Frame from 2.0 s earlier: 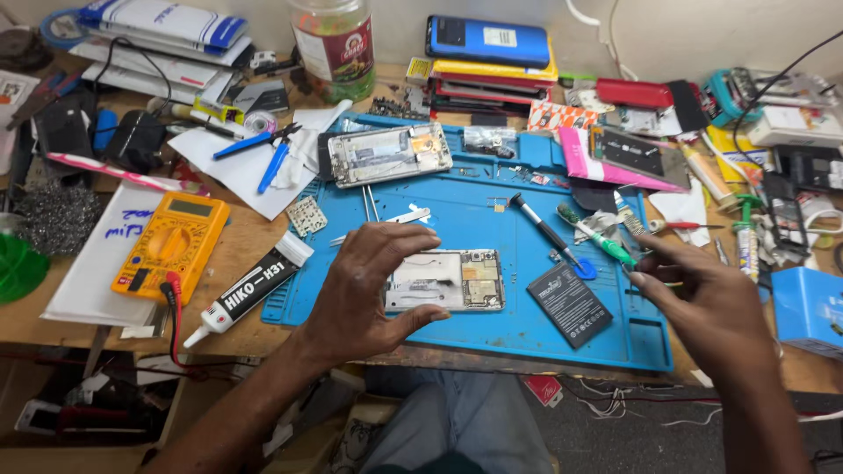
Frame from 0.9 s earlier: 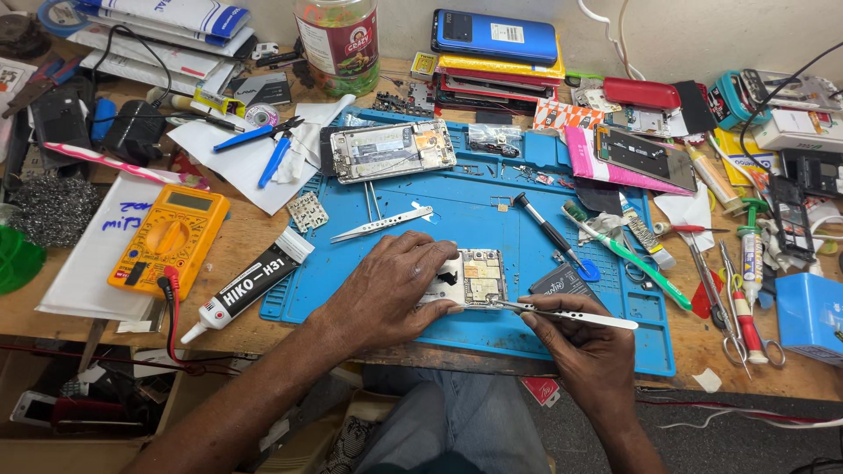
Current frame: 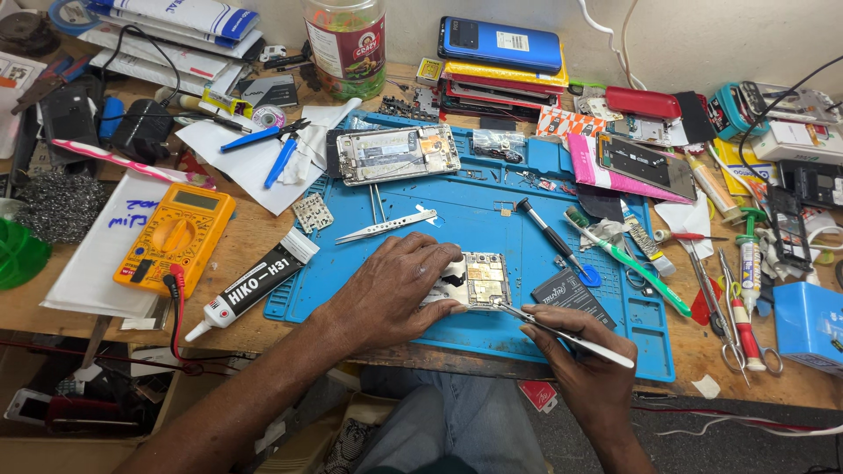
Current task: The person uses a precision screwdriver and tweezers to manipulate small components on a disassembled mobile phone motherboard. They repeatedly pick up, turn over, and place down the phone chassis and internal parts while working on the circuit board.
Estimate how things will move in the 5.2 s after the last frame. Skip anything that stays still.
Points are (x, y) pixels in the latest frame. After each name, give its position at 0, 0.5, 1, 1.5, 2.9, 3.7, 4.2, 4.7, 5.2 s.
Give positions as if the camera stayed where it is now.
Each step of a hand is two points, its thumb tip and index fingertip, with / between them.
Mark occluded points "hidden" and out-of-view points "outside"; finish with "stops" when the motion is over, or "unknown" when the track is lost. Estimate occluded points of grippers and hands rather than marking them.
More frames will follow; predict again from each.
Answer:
silver phone chassis: (452, 282) (451, 284) (449, 288) (430, 302) (423, 292) (421, 180) (411, 209) (420, 220) (428, 228)
phone motherboard: (485, 280) (485, 280) (485, 280) (485, 280) (453, 281) hidden hidden hidden hidden
metal tweezers: (568, 334) (562, 343) (588, 311) (584, 312) (569, 306) (570, 345) (571, 391) stops
left hand: (459, 310)/(456, 257) (457, 314)/(455, 263) (452, 323)/(453, 262) (482, 430)/(491, 389) (436, 324)/(448, 240) (445, 200)/(438, 111) (441, 218)/(417, 132) (432, 230)/(417, 150) (434, 235)/(428, 162)
right hand: (531, 333)/(538, 316) (527, 339)/(533, 323) (555, 306)/(559, 291) (549, 310)/(553, 294) (563, 318)/(579, 284) (459, 205)/(458, 179) (428, 242)/(431, 215) (444, 249)/(450, 212) (445, 255)/(453, 222)

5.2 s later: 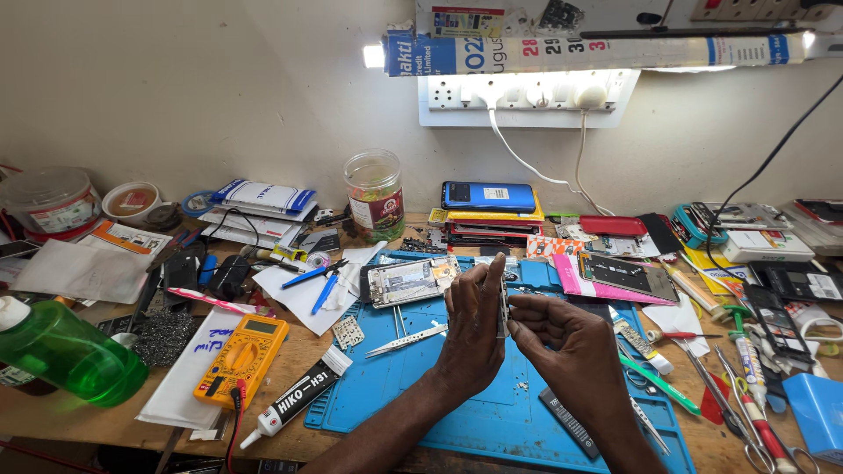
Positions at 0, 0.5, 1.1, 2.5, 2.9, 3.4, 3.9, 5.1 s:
silver phone chassis: (502, 303) (503, 306) (515, 320) (528, 330) (529, 333) (532, 334) (486, 330) (459, 387)
phone motherboard: hidden hidden hidden hidden hidden hidden (483, 283) (495, 374)
left hand: (501, 315)/(496, 257) (500, 318)/(496, 260) (512, 327)/(515, 274) (531, 336)/(538, 289) (529, 336)/(539, 293) (532, 334)/(541, 288) (485, 301)/(500, 272) (488, 392)/(490, 346)
right hand: (513, 328)/(514, 304) (515, 335)/(516, 307) (527, 323)/(520, 300) (540, 322)/(533, 299) (546, 321)/(534, 306) (541, 315)/(539, 288) (516, 277)/(512, 255) (586, 335)/(586, 321)

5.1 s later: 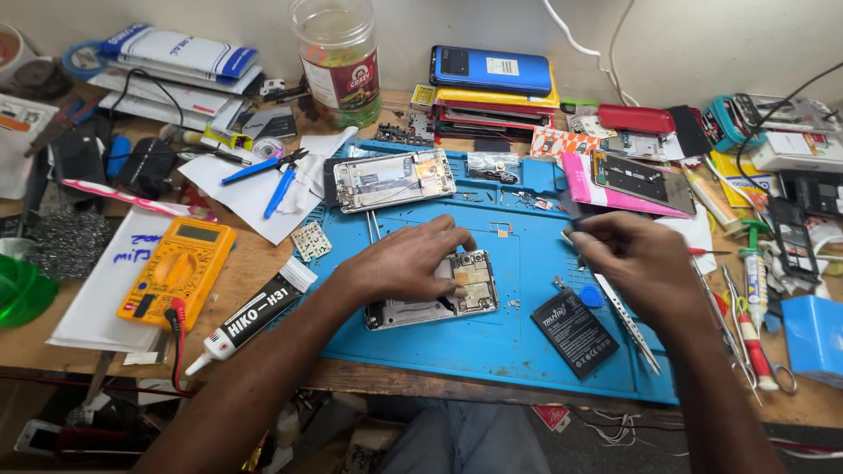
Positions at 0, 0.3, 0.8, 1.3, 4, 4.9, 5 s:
silver phone chassis: (432, 295) (456, 289) (456, 289) (455, 286) (419, 284) stops
black precision screwdriver: (573, 226) (556, 253) (536, 260) (509, 258) (494, 244) stops
left hand: (463, 299)/(468, 251) (473, 332)/(468, 259) (467, 323)/(468, 265) (472, 324)/(482, 255) outside (459, 269)/(465, 258) (460, 267)/(465, 259)
right hand: (577, 242)/(579, 227) (534, 281)/(601, 216) (518, 284)/(558, 236) (507, 288)/(522, 230) (488, 265)/(491, 217) (491, 265)/(490, 202) (497, 264)/(496, 199)

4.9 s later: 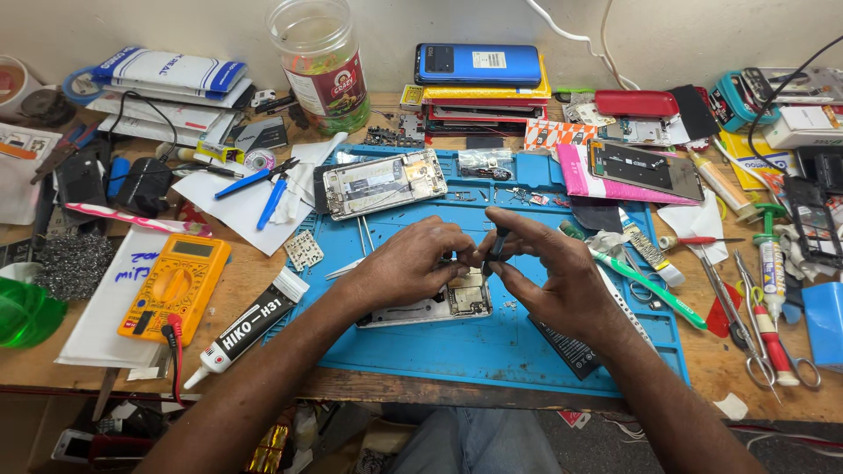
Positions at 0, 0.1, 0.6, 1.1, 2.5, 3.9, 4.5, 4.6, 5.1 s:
silver phone chassis: (424, 302) (424, 301) (431, 300) (441, 286) (454, 282) (454, 271) (457, 270) (458, 272) (459, 261)
phone motherboard: (468, 294) (468, 293) (470, 297) (467, 282) (485, 233) (473, 222) (478, 221) (478, 223) (470, 208)
black precision screwdriver: (497, 248) (498, 247) (521, 227) (536, 220) hidden hidden hidden hidden hidden
left hand: (464, 277)/(470, 265) (466, 275)/(471, 266) (490, 281)/(484, 272) (459, 322)/(468, 246) (474, 226)/(501, 197) (447, 200)/(488, 190) (447, 200)/(489, 204) (447, 200)/(489, 205) (435, 186)/(483, 183)
right hand: (496, 273)/(490, 209) (503, 271)/(497, 205) (517, 249)/(532, 177) (534, 244)/(528, 191) (490, 209)/(485, 196) (479, 248)/(476, 187) (477, 249)/(481, 190) (478, 250)/(482, 194) (520, 232)/(517, 212)

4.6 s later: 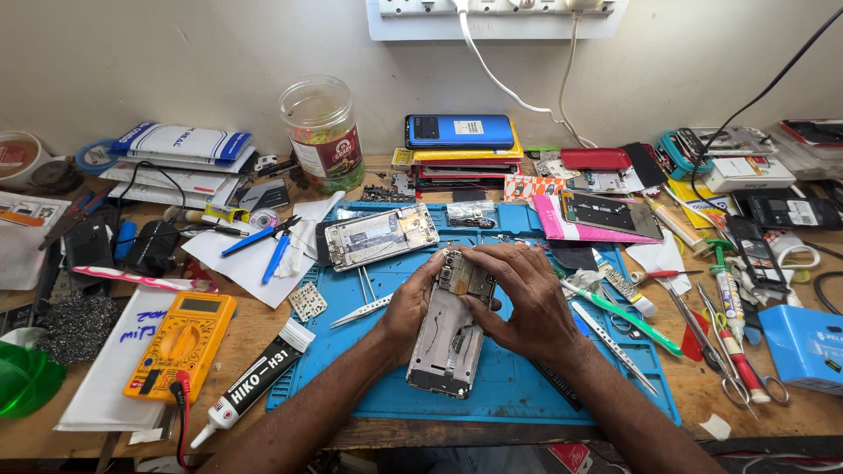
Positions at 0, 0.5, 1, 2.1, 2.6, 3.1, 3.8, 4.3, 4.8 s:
silver phone chassis: (450, 325) (451, 315) (449, 304) (449, 311) (446, 315) (451, 326) (451, 328) (460, 325) (461, 323)
phone motherboard: (466, 278) (458, 265) (445, 256) (460, 266) (472, 258) (468, 272) (453, 271) (462, 270) (465, 269)
metal tweezers: (611, 345) (611, 345) (611, 345) (611, 345) (611, 345) (611, 345) (611, 345) (621, 260) (548, 237)
left hand: (435, 257)/(474, 259) (424, 245)/(467, 240) (416, 245)/(456, 225) (435, 253)/(460, 237) (434, 251)/(460, 245) (438, 267)/(457, 261) (459, 274)/(463, 273) (469, 274)/(470, 270) (472, 273)/(473, 271)
right hand: (467, 303)/(468, 252) (504, 284)/(500, 266) (465, 289)/(476, 258) (444, 298)/(446, 238) (475, 247)/(470, 239) (468, 257)/(462, 250) (611, 309)/(609, 299) (610, 291)/(606, 265) (530, 246)/(539, 233)

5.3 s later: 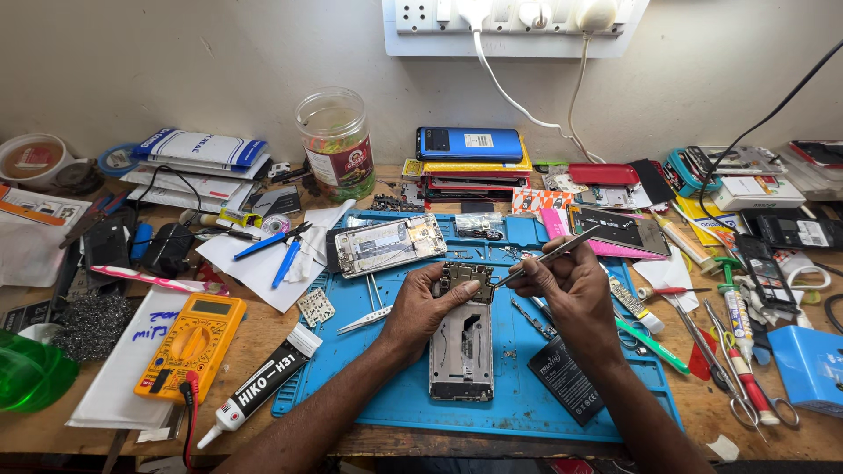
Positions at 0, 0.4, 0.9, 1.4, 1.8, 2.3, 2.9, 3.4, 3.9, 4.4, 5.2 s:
silver phone chassis: (461, 337) (461, 338) (464, 338) (466, 336) (468, 334) (465, 336) (465, 334) (466, 332) (459, 323) (444, 300) (273, 268)
phone motherboard: (466, 283) (467, 283) (469, 283) (470, 281) (470, 279) (470, 281) (470, 278) (467, 275) (529, 247) (571, 270) (557, 277)
metal tweezers: (547, 257) (541, 261) (538, 265) (543, 263) (534, 265) (514, 274) (517, 288) (539, 277) (576, 244) (621, 285) (607, 288)
left hand: (475, 289)/(476, 287) (475, 289)/(476, 287) (475, 288)/(476, 286) (471, 280)/(475, 282) (469, 278)/(476, 282) (477, 286)/(479, 285) (475, 283)/(475, 282) (466, 269)/(476, 276) (434, 254)/(460, 255) (425, 252)/(429, 230) (308, 240)/(307, 222)
right hand: (531, 264)/(538, 255) (529, 259)/(532, 258) (532, 263)/(534, 260) (537, 263)/(540, 260) (513, 284)/(507, 280) (494, 293)/(496, 305) (494, 310)/(497, 311) (517, 289)/(517, 300) (549, 259)/(545, 257) (586, 290)/(588, 280) (574, 298)/(575, 288)

